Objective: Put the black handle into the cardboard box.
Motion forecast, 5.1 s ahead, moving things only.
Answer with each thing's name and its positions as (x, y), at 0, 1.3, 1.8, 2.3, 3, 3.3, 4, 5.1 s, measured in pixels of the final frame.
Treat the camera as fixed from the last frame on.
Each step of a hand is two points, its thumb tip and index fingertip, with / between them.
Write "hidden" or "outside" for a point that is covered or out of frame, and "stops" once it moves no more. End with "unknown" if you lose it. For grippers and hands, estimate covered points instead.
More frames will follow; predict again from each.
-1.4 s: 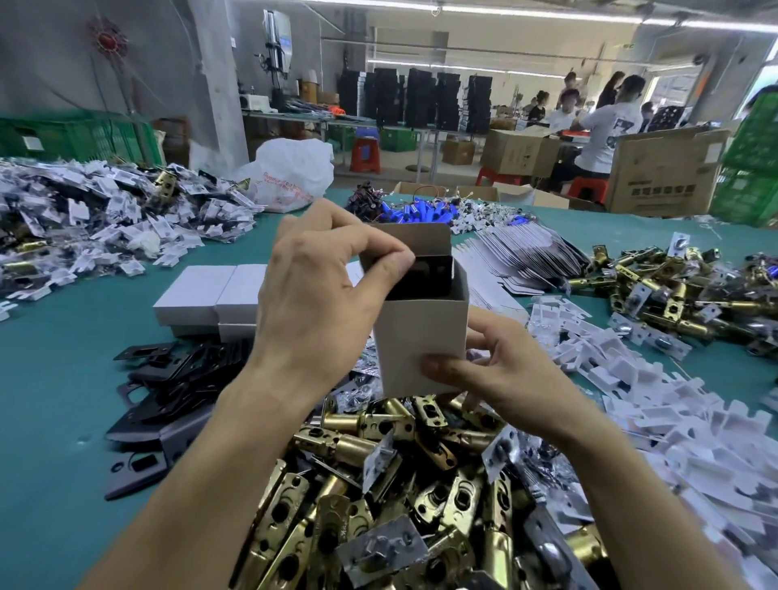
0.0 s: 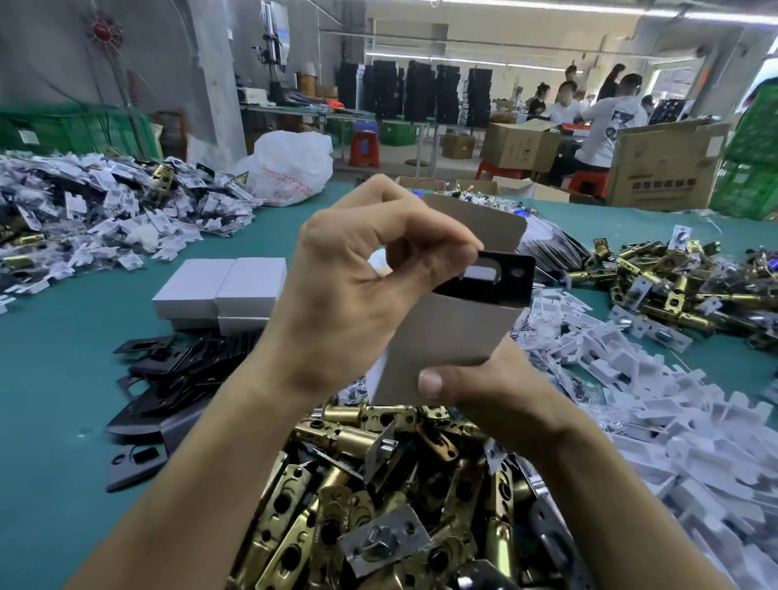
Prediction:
white cardboard box: (444, 335) (435, 321) (426, 323) (427, 319) (424, 323) (436, 326) (449, 336) (451, 340)
black handle plate: (489, 277) (441, 261) (425, 243) (423, 249) (422, 248) (438, 261) (479, 292) (467, 285)
left hand: (469, 250)/(474, 235) (420, 246)/(425, 246) (400, 220)/(407, 215) (402, 224)/(409, 215) (407, 222)/(417, 217) (428, 238)/(438, 236) (463, 261)/(476, 251) (446, 250)/(452, 243)
right hand: (409, 383)/(394, 321) (412, 348)/(419, 292) (404, 365)/(412, 301) (395, 359)/(403, 299) (389, 366)/(398, 301) (391, 365)/(403, 303) (410, 376)/(396, 312) (411, 411)/(404, 342)

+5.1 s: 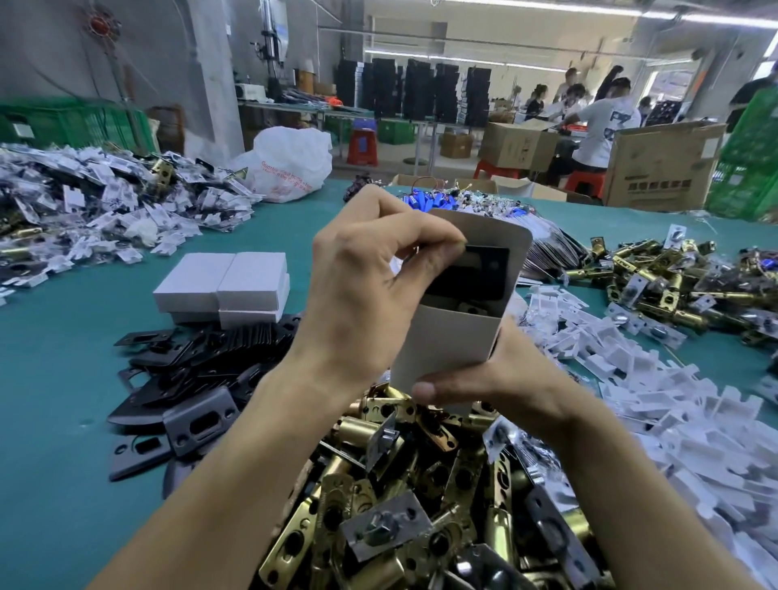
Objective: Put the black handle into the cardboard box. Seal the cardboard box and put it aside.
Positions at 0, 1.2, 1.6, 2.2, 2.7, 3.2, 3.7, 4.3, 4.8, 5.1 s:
white cardboard box: (452, 331) (447, 340) (443, 343) (444, 343) (441, 346) (442, 348) (447, 329) (420, 265) (433, 292) (460, 324)
black handle plate: (468, 277) (468, 287) (445, 265) (465, 285) (456, 288) (461, 296) hidden hidden hidden hidden
clear accessory pack of screws: hidden hidden hidden hidden hidden hidden hidden (495, 328) (495, 330) (517, 226)
left hand: (448, 243)/(455, 236) (459, 261)/(473, 271) (428, 237)/(447, 231) (448, 263)/(462, 265) (452, 279)/(463, 274) (451, 278)/(464, 291) (464, 274)/(422, 221) (441, 278)/(423, 264) (450, 313)/(436, 297) (471, 354)/(471, 327)
right hand: (413, 400)/(405, 333) (425, 390)/(403, 325) (426, 387)/(394, 334) (424, 386)/(396, 333) (419, 386)/(399, 338) (423, 389)/(400, 341) (430, 364)/(412, 315) (516, 336)/(504, 328) (493, 325)/(498, 328) (515, 241)/(543, 210)

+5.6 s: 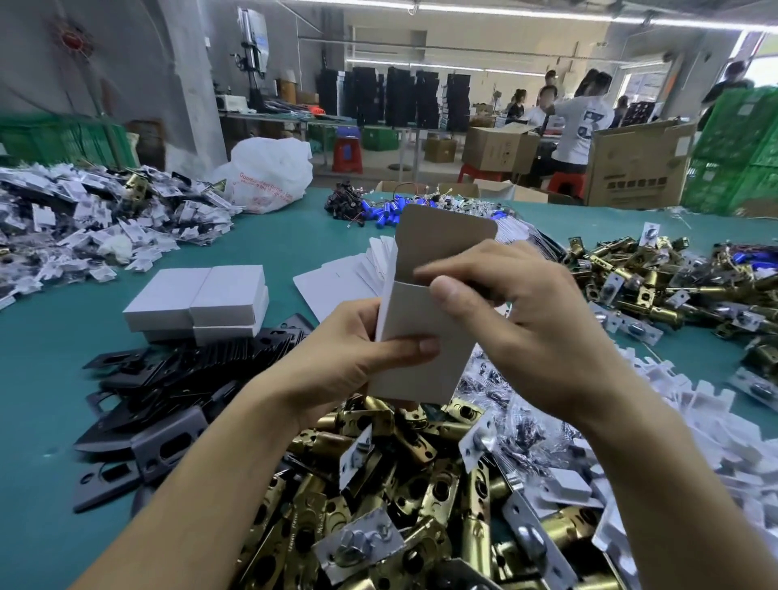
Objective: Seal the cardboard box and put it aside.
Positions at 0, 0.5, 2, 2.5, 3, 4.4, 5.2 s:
white cardboard box: (423, 328) (427, 305) (450, 337) (452, 338) (463, 351) (441, 323) (167, 278)
left hand: (433, 349)/(446, 324) (436, 314)/(392, 218) (439, 334)/(424, 238) (444, 339)/(428, 240) (443, 332)/(431, 239) (439, 313)/(427, 239) (175, 271)/(169, 294)
right hand: (433, 281)/(413, 287) (462, 286)/(444, 234) (480, 279)/(473, 266) (482, 273)/(473, 266) (498, 287)/(487, 278) (478, 271)/(465, 250) (416, 306)/(406, 295)

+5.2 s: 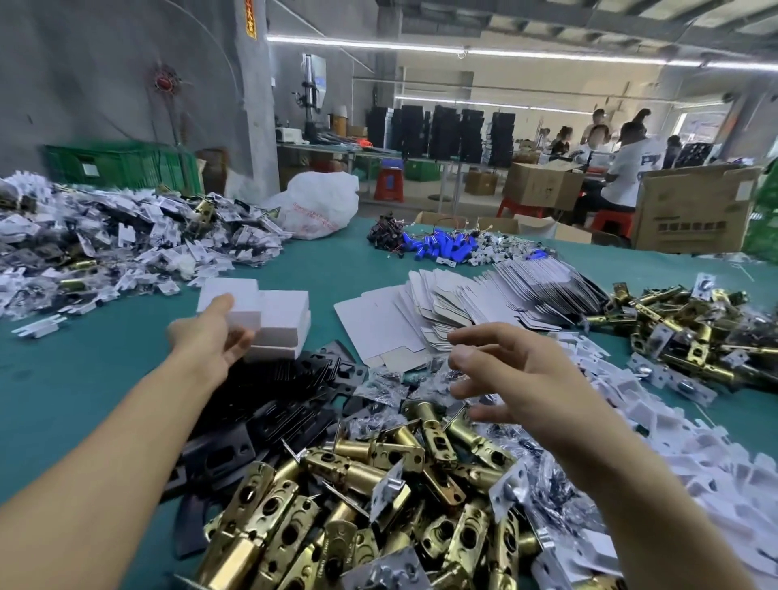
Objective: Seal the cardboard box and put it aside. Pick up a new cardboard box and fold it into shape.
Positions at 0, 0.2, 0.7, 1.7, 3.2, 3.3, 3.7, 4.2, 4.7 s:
white cardboard box: (374, 324) (374, 324) (374, 324) (377, 318) (410, 345) (402, 355) (403, 351) (406, 344) (427, 310)
left hand: (234, 293)/(226, 313) (216, 289)/(190, 317) (309, 306)/(295, 296) (383, 354)/(352, 348) (424, 276)/(468, 319) (432, 280)/(481, 340) (404, 283)/(471, 329) (433, 284)/(454, 332) (488, 351)/(398, 237)
right hand: (454, 348)/(446, 336) (450, 357)/(441, 344) (450, 364)/(443, 361) (445, 376)/(444, 384) (403, 412)/(408, 323) (394, 412)/(403, 328) (410, 400)/(408, 301) (434, 351)/(415, 307) (473, 316)/(474, 273)

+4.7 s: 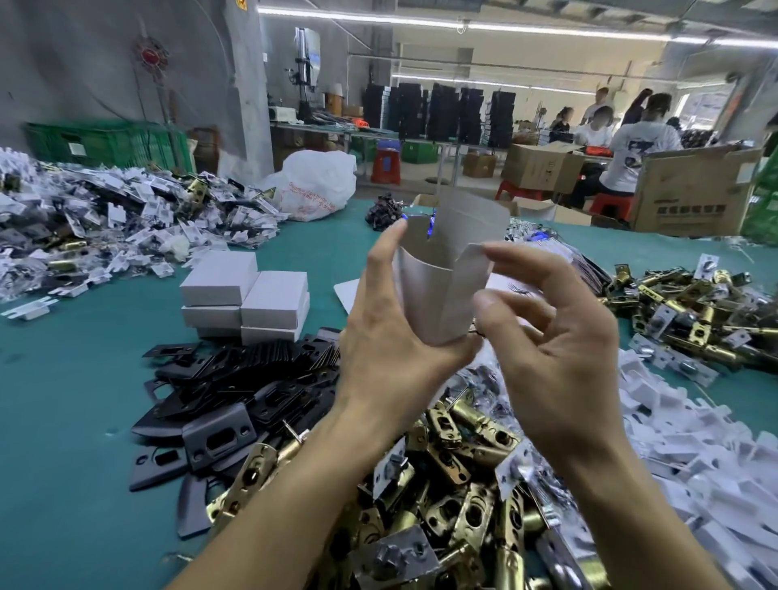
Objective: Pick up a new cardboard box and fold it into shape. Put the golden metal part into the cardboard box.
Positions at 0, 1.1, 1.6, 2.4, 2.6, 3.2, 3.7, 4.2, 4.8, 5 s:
white cardboard box: (440, 282) (468, 305) (452, 317) (464, 321) (443, 309) (434, 300) (440, 322) (464, 265) (427, 305) (449, 321)
left hand: (497, 329)/(403, 210) (454, 359)/(445, 243) (446, 365)/(432, 239) (439, 372)/(440, 251) (434, 355)/(408, 233) (446, 321)/(440, 256) (447, 338)/(435, 233) (468, 265)/(455, 289) (467, 300)/(469, 292) (445, 304)/(504, 318)
right hand: (483, 292)/(485, 247) (497, 268)/(490, 272) (476, 299)/(487, 269) (491, 296)/(497, 301) (473, 291)/(467, 273) (426, 329)/(434, 279) (440, 319)/(441, 293) (479, 302)/(513, 248) (451, 316)/(467, 277) (446, 341)/(430, 303)

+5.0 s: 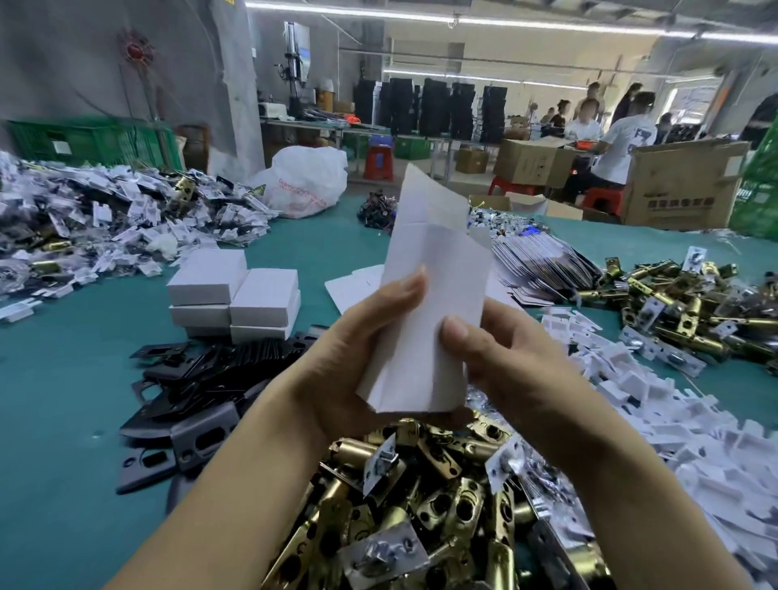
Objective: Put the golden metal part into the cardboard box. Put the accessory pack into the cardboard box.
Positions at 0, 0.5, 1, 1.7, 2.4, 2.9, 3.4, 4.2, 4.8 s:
white cardboard box: (425, 314) (377, 306) (378, 290) (424, 331) (435, 368) (419, 343) (456, 325) (426, 297) (420, 281)
golden metal latch: (434, 422) (434, 422) (429, 400) (556, 268) (568, 281) hidden hidden hidden hidden
left hand: (428, 298)/(491, 312) (402, 257)/(423, 298) (427, 302)/(377, 245) (461, 379)/(452, 316) (427, 314)/(505, 379) (410, 282)/(494, 317) (466, 302)/(464, 298) (461, 313)/(434, 286) (451, 306)/(448, 285)
right hand: (433, 335)/(418, 298) (427, 373)/(432, 375) (417, 422)/(431, 381) (592, 233)/(629, 211) (575, 254)/(573, 233) (489, 274)/(457, 290) (470, 283)/(459, 288) (583, 359)/(576, 337) (575, 356)/(580, 375)

